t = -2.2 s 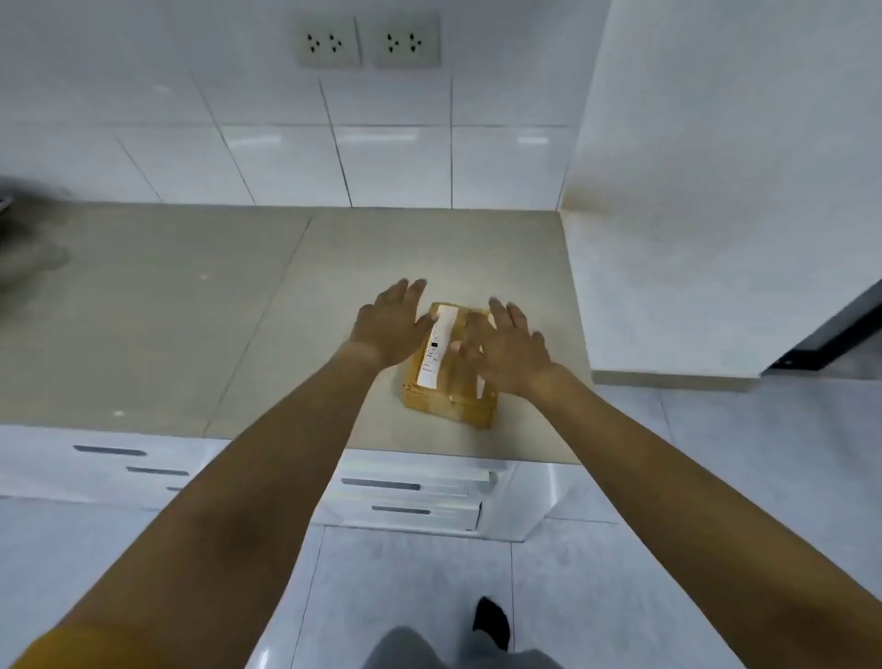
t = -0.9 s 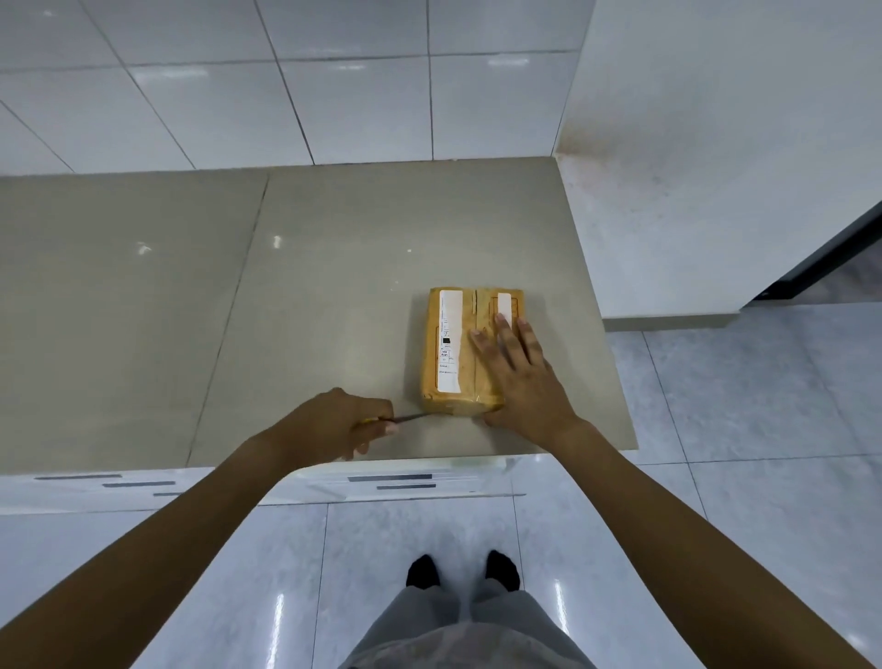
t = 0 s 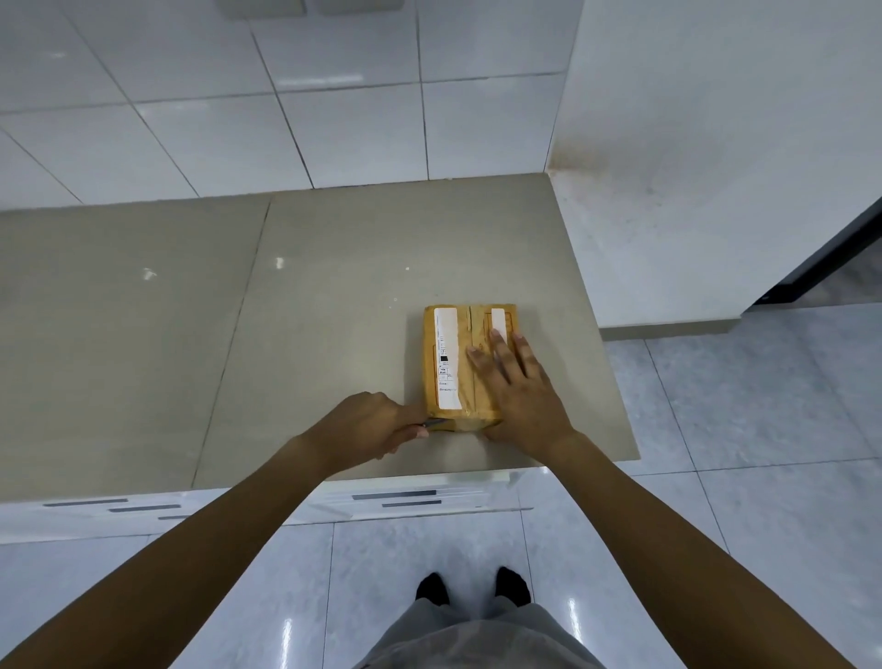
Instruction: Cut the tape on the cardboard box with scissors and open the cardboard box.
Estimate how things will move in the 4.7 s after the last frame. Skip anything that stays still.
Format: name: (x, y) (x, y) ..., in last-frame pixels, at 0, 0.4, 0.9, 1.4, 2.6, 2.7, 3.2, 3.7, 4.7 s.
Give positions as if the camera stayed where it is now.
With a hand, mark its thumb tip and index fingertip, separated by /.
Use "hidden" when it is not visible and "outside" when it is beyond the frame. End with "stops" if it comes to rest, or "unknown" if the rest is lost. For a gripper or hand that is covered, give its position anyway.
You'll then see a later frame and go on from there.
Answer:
brown cardboard box: (470, 366) (465, 366) (461, 365) (464, 369) (467, 367) (468, 366) (450, 367) (465, 408) (468, 381)
yellow-handled scissors: (422, 423) (383, 330) (373, 410) stops
strip of clear packing tape: (470, 352) (470, 352) (462, 353) (589, 245) hidden hidden hidden hidden hidden
left hand: (424, 422)/(424, 423) (367, 359)/(372, 332) (416, 355)/(405, 313) (484, 389)/(430, 346) (478, 373)/(408, 311) (481, 397)/(419, 316) (378, 398)/(379, 347) (394, 372)/(392, 355) (409, 382)/(412, 367)
right hand: (471, 422)/(476, 346) (461, 431)/(474, 345) (462, 381)/(446, 373) (636, 254)/(614, 237) (525, 366)/(545, 338) (543, 366)/(558, 342) (502, 366)/(497, 351) (490, 465)/(484, 468) (502, 360)/(484, 309)

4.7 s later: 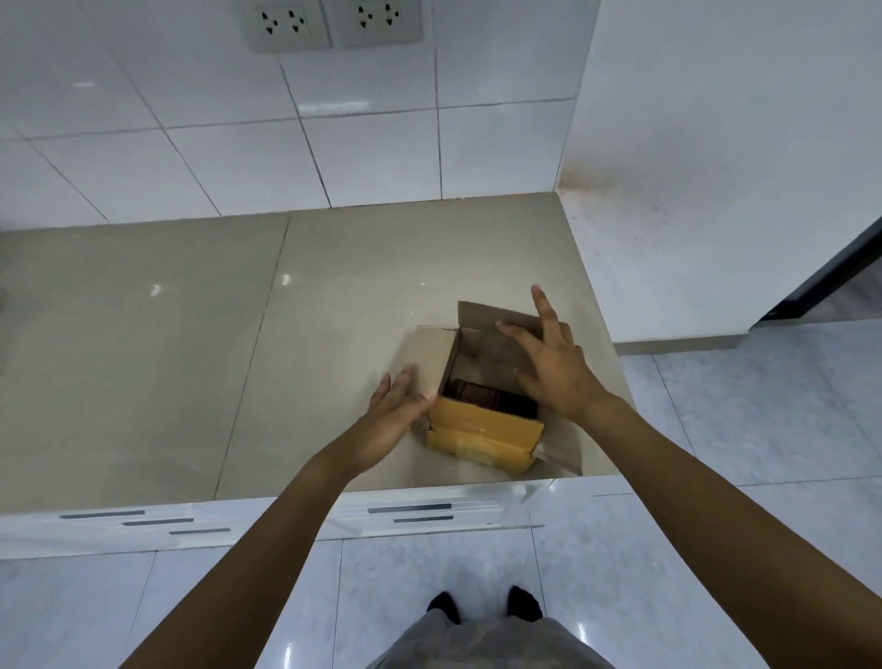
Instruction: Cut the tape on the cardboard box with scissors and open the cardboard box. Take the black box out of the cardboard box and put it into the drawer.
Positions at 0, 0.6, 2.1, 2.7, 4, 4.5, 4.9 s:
brown cardboard box: (487, 393) (492, 395) (485, 333) stops
small black box: (492, 399) (492, 399) (452, 468) (457, 470) (440, 542) (444, 550) (442, 567)
white drawer: (413, 506) (413, 506) (413, 506) (424, 518) (404, 570) (399, 570) (394, 582)
left hand: (433, 393)/(432, 379) (469, 452)/(440, 379) (379, 514)/(412, 517) (376, 487)/(418, 495) (378, 581)/(420, 583) (383, 584)/(420, 582) (369, 581)/(425, 578)
right hand: (520, 372)/(503, 323) (483, 401)/(492, 342) (470, 464)/(472, 431) (471, 463)/(471, 430) (456, 547)/(454, 528) (450, 545)/(460, 536) (413, 525)/(419, 508)

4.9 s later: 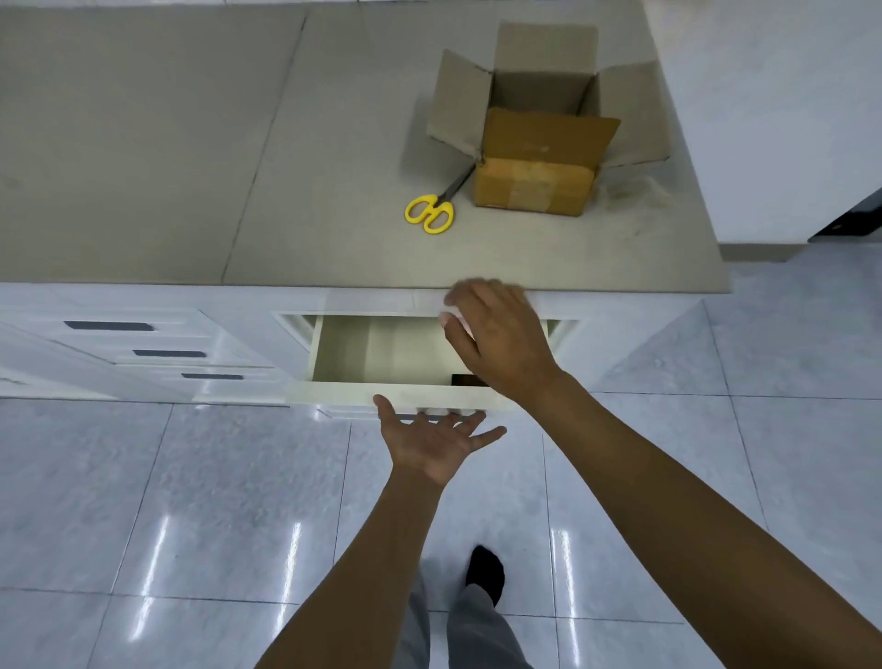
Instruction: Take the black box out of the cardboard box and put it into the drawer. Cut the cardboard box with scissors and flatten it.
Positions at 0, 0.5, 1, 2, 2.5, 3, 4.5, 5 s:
brown cardboard box: (540, 131) (540, 131) (540, 131) (538, 140) (532, 121) (514, 128) (506, 126) (501, 128)
yellow-handled scissors: (440, 201) (440, 201) (440, 201) (447, 192) (396, 141) (427, 32) (375, 173) (391, 181)
white drawer: (420, 367) (423, 340) (429, 326) (436, 321) stops
strip of clear packing tape: hidden hidden hidden hidden hidden (503, 98) (500, 81) (491, 81)
left hand: (389, 384)/(448, 392) (398, 339)/(438, 339) (392, 313)/(433, 319) (438, 223)/(444, 202) (385, 147)/(389, 146) (419, 18)/(429, 39) (369, 166)/(381, 173) (455, 75)/outside
right hand: (446, 308)/(452, 301) (471, 305)/(487, 254) (472, 279)/(486, 260) (559, 182)/(574, 121) (580, 148)/(562, 103) (581, 64)/(543, 56) outside/(557, 10) outside/(545, 14)

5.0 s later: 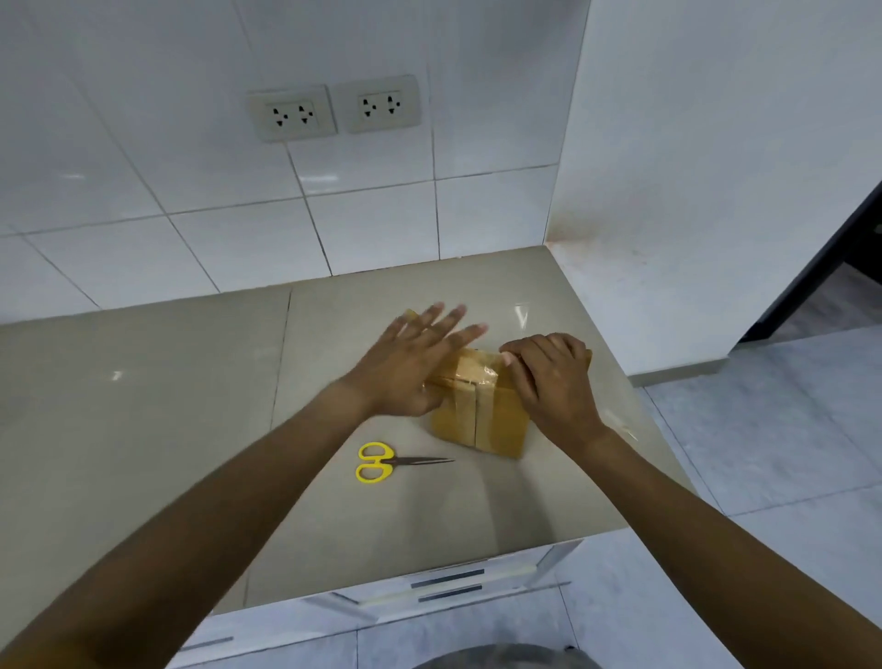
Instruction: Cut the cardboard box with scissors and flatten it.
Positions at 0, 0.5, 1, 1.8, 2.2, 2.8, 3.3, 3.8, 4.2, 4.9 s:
brown cardboard box: (478, 397) (486, 395) (497, 387) (490, 382) (478, 367) (427, 338) (443, 350) (463, 371) (458, 385) (443, 382)
strip of clear packing tape: (475, 407) (480, 404) (465, 430) (468, 460) (481, 454) (555, 423) (580, 418) hidden hidden hidden
left hand: (444, 397)/(475, 322) (472, 357)/(498, 343) (498, 377)/(499, 335) (499, 354)/(492, 331) (473, 326)/(460, 318) (402, 308)/(390, 303) (416, 322)/(405, 309) (460, 348)/(448, 320) (451, 397)/(455, 301) (404, 412)/(400, 336)
right hand: (509, 354)/(505, 356) (505, 390)/(500, 389) (483, 427)/(481, 428) (480, 478)/(472, 454) (510, 467)/(496, 451) (583, 406)/(574, 409) (562, 434)/(586, 418) (509, 389)/(532, 353) (452, 382)/(507, 326) (532, 351)/(522, 365)

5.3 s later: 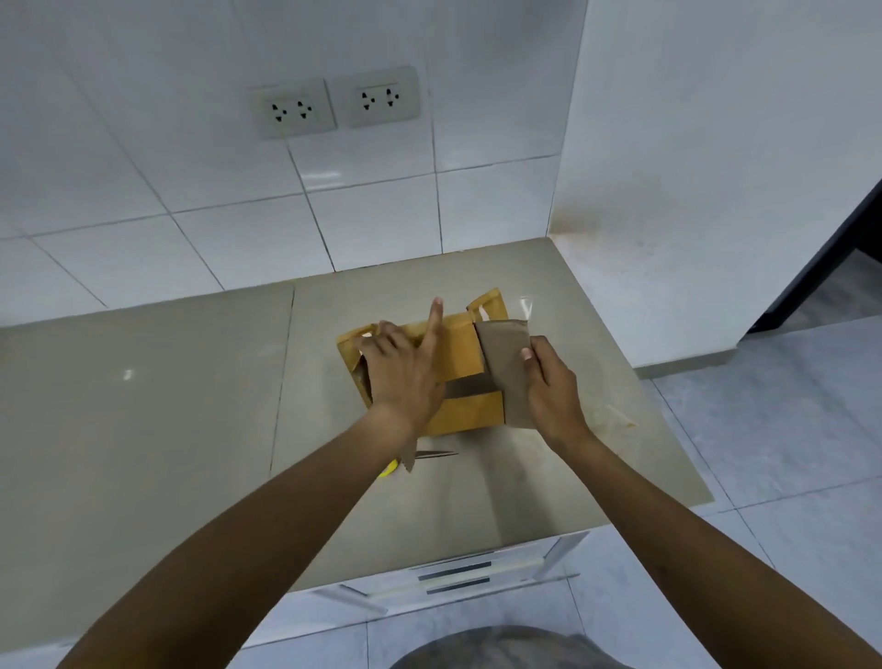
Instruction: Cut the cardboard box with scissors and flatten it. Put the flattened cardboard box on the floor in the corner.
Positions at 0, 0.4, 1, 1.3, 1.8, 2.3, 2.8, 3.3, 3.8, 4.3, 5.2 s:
brown cardboard box: (441, 375) (442, 368) (410, 393) (394, 405) (393, 441) (399, 440) (400, 437) (400, 434) (400, 437) (436, 449) (667, 529)
left hand: (450, 379)/(436, 302) (416, 340)/(435, 301) (332, 344)/(311, 377) (323, 374)/(327, 396) (362, 460)/(334, 405) (389, 504)/(367, 420) (400, 489)/(363, 416) (398, 462)/(363, 415) (346, 429)/(299, 435) (378, 440)/(317, 434) (616, 529)/(524, 506)
right hand: (526, 348)/(514, 359) (532, 331)/(516, 335) (478, 402)/(466, 391) (452, 425)/(440, 419) (424, 468)/(425, 422) (411, 485)/(420, 416) (413, 485)/(421, 416) (417, 435)/(428, 401) (490, 403)/(497, 398) (533, 408)/(525, 397) (770, 507)/(751, 435)

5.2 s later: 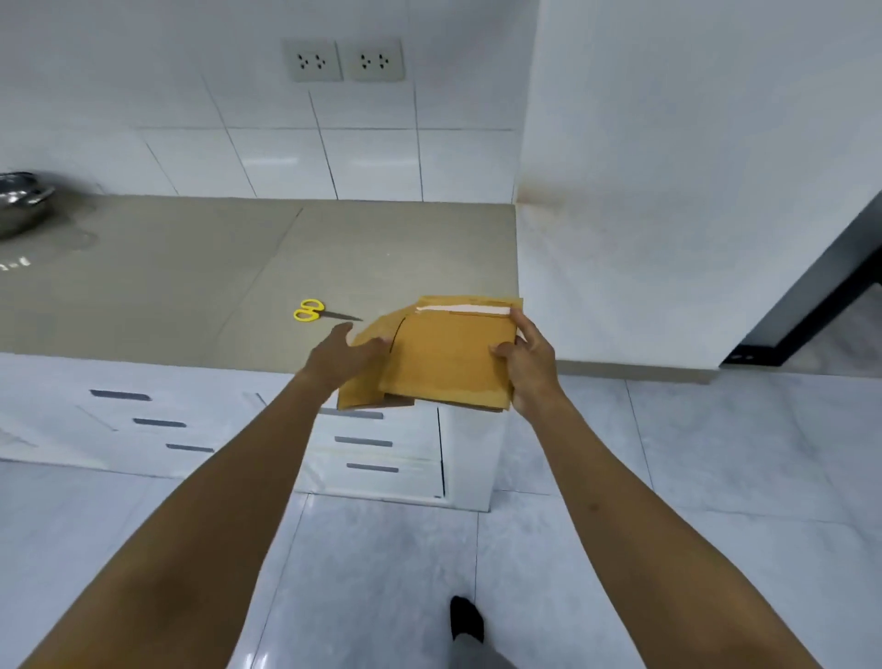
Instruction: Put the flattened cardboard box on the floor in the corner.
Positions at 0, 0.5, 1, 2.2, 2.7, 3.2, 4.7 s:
brown cardboard box: (430, 353) (561, 430) (714, 417) (628, 354) (606, 353) (584, 384) (585, 395)
left hand: (388, 335)/(354, 325) (515, 428)/(442, 394) (666, 433)/(635, 355) (606, 368)/(585, 334) (587, 365)/(572, 336) (563, 393)/(553, 374) (573, 410)/(565, 393)
right hand: (494, 349)/(509, 310) (670, 439)/(684, 389) (809, 435)/(817, 393) (670, 360)/(676, 342) (641, 360)/(645, 340) (610, 390)/(611, 376) (593, 403)/(597, 396)

